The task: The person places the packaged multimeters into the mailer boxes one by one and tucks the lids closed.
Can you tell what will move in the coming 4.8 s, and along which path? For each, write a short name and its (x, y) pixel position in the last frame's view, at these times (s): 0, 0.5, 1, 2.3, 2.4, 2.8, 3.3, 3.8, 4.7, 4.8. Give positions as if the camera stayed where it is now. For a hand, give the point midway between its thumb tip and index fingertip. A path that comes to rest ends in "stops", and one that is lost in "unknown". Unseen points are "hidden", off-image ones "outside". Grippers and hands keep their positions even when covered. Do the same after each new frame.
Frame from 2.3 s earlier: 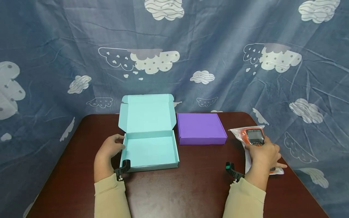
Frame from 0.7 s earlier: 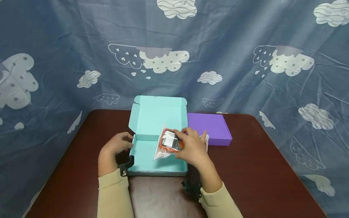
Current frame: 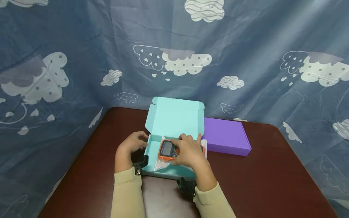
orange multimeter in plastic bag: (180, 151) (176, 153) (175, 155) (172, 155) (173, 155) (170, 162) stops
left hand: (153, 143) (154, 143) (154, 144) (153, 138) (151, 133) (145, 122) (151, 122) (156, 123) (151, 131) (151, 131)
right hand: (179, 153) (173, 154) (170, 155) (170, 155) (170, 152) (200, 126) (210, 127) (210, 127) (214, 138) (215, 137)

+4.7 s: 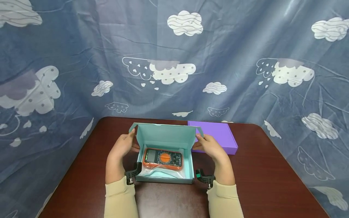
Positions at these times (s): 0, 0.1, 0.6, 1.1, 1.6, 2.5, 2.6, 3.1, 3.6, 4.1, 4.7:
light teal mailer box: (165, 156) (165, 156) (162, 158) (158, 156) (157, 144) (157, 147) stops
left hand: (143, 136) (142, 136) (132, 133) (131, 134) (139, 134) (138, 149) (136, 150) (136, 154) (137, 154) stops
right hand: (202, 138) (203, 137) (203, 135) (189, 133) (186, 131) (187, 149) (188, 150) stops

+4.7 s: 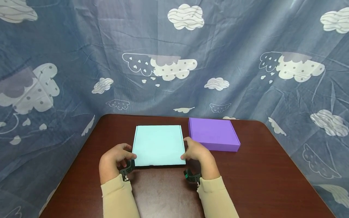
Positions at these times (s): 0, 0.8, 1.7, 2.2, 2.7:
light teal mailer box: (159, 146) (158, 144) (158, 142) (159, 139) (159, 138)
left hand: (139, 154) (141, 152) (143, 146) (147, 145) (147, 143)
right hand: (190, 149) (185, 150) (184, 148) (185, 143) (188, 143)

